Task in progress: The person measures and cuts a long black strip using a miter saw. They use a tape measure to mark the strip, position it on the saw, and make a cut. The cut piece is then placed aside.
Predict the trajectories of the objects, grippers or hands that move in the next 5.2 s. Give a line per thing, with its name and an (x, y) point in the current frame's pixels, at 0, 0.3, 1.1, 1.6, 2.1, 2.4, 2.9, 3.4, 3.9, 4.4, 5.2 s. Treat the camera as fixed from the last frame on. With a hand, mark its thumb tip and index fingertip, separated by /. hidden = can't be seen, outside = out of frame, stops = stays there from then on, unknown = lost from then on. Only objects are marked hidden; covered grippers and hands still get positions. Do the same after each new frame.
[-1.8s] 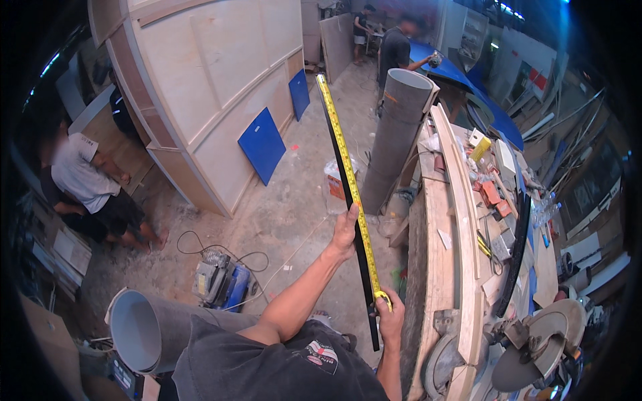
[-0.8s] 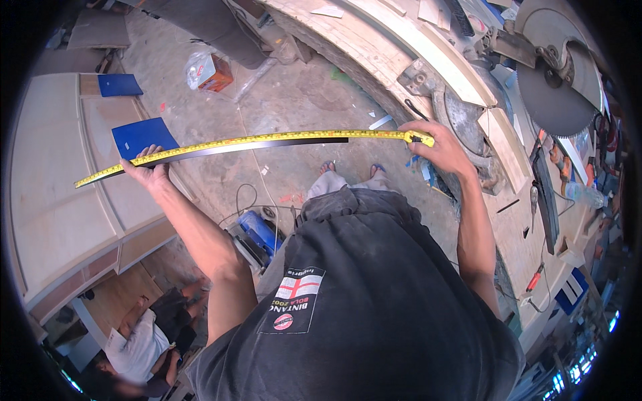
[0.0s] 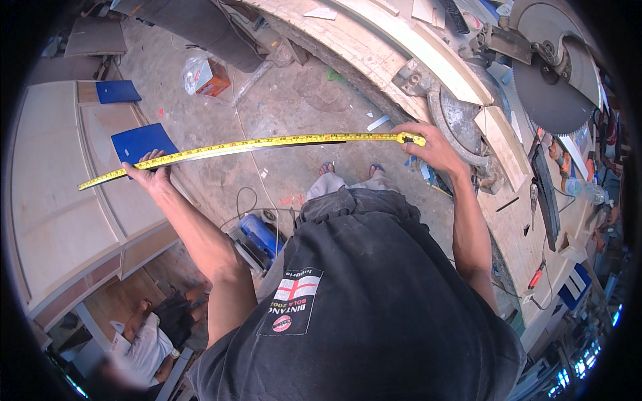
yellow tape measure: (411, 139) (411, 139) (407, 139) (406, 141) (413, 151) (419, 161) (421, 163) (416, 158) (412, 158) (411, 160) (406, 159)
long black strip: (216, 153) (215, 153) (217, 155) (215, 156) (213, 151) (217, 155) (212, 157) (189, 160) (190, 163) (210, 161) (208, 153)
left hand: (122, 164)/(143, 160) (124, 162)/(145, 160) (134, 155)/(149, 146) (137, 155)/(151, 146) (124, 177)/(145, 165) (122, 185)/(140, 170) (122, 187)/(139, 175) (130, 191)/(145, 172) (131, 196)/(144, 176) (126, 200)/(139, 180) (126, 191)/(140, 170)
right hand: (405, 148)/(396, 132) (404, 148)/(396, 132) (400, 148)/(392, 134) (401, 150)/(391, 137) (408, 160)/(400, 142) (411, 170)/(404, 149) (416, 172)/(408, 151) (415, 166)/(409, 149) (411, 165)/(404, 149) (404, 167)/(398, 149) (400, 167)/(394, 148)

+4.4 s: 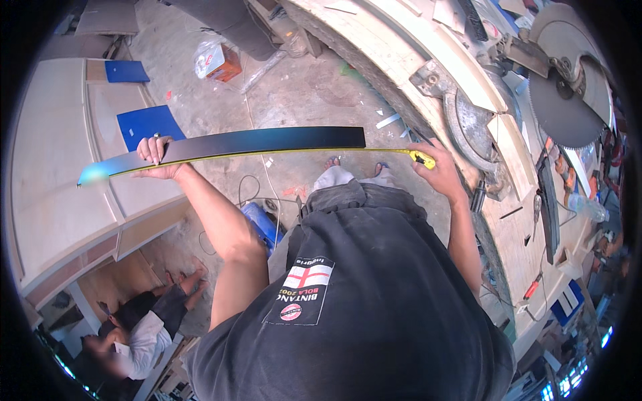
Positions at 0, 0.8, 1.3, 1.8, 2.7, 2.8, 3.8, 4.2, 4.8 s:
yellow tape measure: (423, 159) (418, 158) (407, 151) (312, 138) (442, 237) (458, 250) (527, 269) stops
long black strip: (219, 144) (217, 137) (204, 125) (189, 99) (322, 110) (337, 127) (423, 178) (420, 169) (422, 167)
small black triangular offcut: (527, 241) (527, 241) (527, 241) (527, 241) (527, 241) (527, 241) (521, 231) (517, 237) (521, 264)
left hand: (129, 180)/(143, 160) (130, 170)/(145, 150) (131, 151)/(150, 135) (168, 111)/(197, 95) (289, 70)/(304, 80) (291, 72)/(308, 85) (372, 129)/(387, 136) (374, 120)/(386, 127) (403, 137)/(405, 142)
right hand: (416, 166)/(411, 147) (412, 165)/(406, 146) (401, 158)/(395, 139) (307, 148)/(304, 133) (436, 240)/(435, 216) (454, 250)/(460, 230) (517, 234)/(526, 232) (516, 237)/(520, 236) (519, 261)/(523, 258)

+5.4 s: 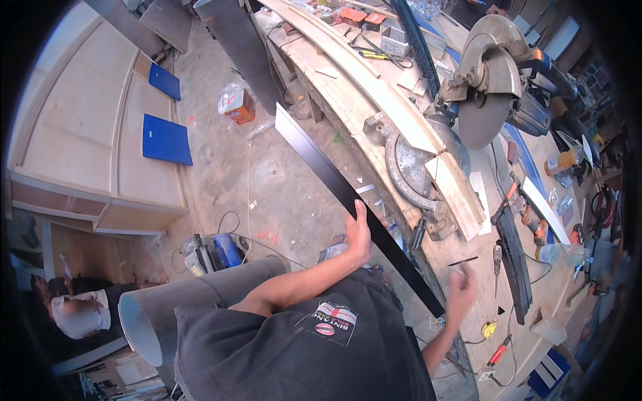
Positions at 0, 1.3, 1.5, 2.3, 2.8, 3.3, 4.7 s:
long black strip: (353, 200) (397, 215) (398, 215) (402, 219) (403, 222) (402, 237) (471, 290)
left hand: (356, 200)/(371, 214) (385, 120)/(389, 119) (380, 114)/(391, 120) (400, 138)/(403, 133) (407, 155)/(409, 148) (402, 143)/(408, 156) (313, 258)/(304, 259)
right hand: (452, 277)/(462, 265) (407, 286)/(410, 287) (407, 287)/(409, 287) (405, 286)/(408, 286) (399, 284)/(405, 286) (405, 291)/(409, 291) (465, 310)/(477, 309)

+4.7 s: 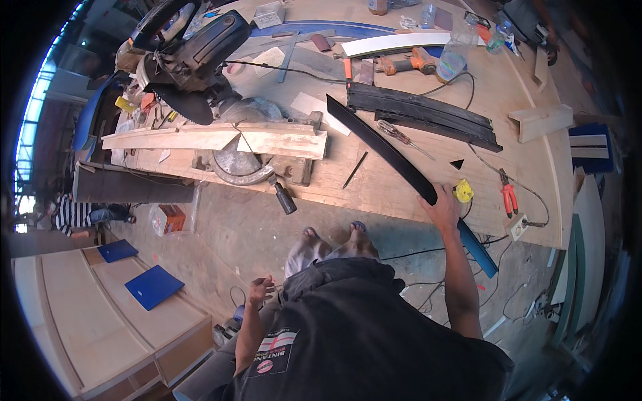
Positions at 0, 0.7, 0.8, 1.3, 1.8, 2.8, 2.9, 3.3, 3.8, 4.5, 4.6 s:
long black strip: (413, 175) (425, 173) (435, 182) (218, 160) (120, 134) (158, 114) stops
long black strip: (193, 65) (193, 65) (193, 65) (193, 65) (193, 65) (193, 65) (193, 65) (193, 65) (202, 63) (163, 76) (160, 79)
left hand: (269, 275)/(270, 281) (268, 264)/(268, 269) (270, 265)/(271, 270) (239, 251)/(244, 256) (213, 271)/(218, 274) (164, 251)/(171, 254) (162, 247)/(168, 251) (166, 241)/(172, 247) (161, 231)/(167, 237) (154, 195)/(155, 203) (150, 190)/(152, 198)
right hand: (421, 199)/(434, 186) (433, 208)/(450, 198) (434, 222)/(451, 212) (258, 248)/(270, 231) (135, 140)/(140, 121) (163, 119)/(166, 108) (164, 120)/(167, 108) (161, 114)/(165, 105) (199, 83)/(208, 69) (173, 123)/(180, 111) (170, 136)/(177, 125)

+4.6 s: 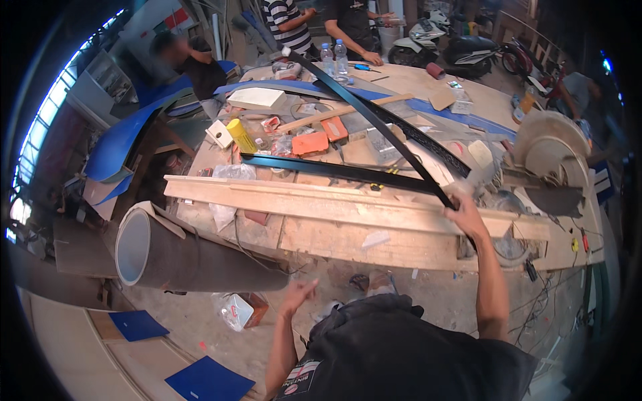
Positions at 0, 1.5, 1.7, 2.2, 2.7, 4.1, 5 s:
long black strip: (373, 120) (462, 338) (461, 337) (447, 325) (434, 322) (511, 258) (545, 337)
left hand: (315, 283)/(314, 294) (433, 307)/(438, 291) (407, 304)/(418, 289) (390, 298)/(391, 297) (376, 282)/(375, 283) (345, 325)/(343, 324) (424, 338)/(426, 314)
right hand: (442, 212)/(441, 198) (468, 360)/(480, 350) (470, 355)/(481, 346) (465, 352)/(473, 341) (452, 352)/(461, 344) (463, 338)/(465, 330) (539, 333)/(537, 326)

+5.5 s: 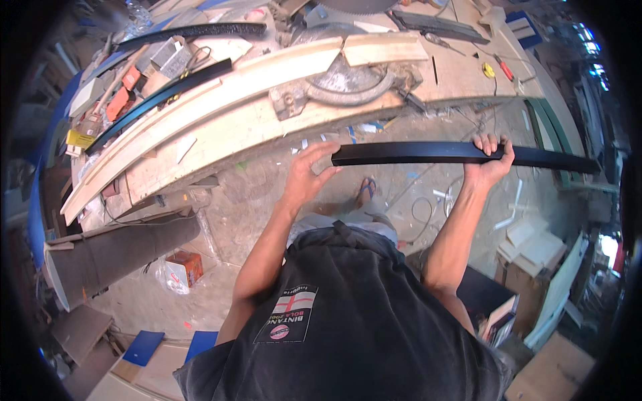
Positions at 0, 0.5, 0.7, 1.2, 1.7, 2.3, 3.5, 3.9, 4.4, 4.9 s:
long black strip: (461, 152) (468, 96) (459, 83) (429, 55) (424, 52) (418, 55) stops
left hand: (338, 169)/(337, 146) (368, 101)/(366, 101) (365, 87)/(364, 89) (348, 67)/(347, 67) (420, 55)/(412, 41) (422, 61)/(401, 39) (432, 61)/(409, 47) (420, 42)/(398, 38) (414, 39)/(392, 36) (400, 34)/(389, 35)
right hand: (511, 140)/(503, 137) (493, 89)/(483, 86) (484, 80)/(475, 79) (458, 56)/(451, 56) (445, 52)/(437, 53) (447, 53)/(439, 53) stops

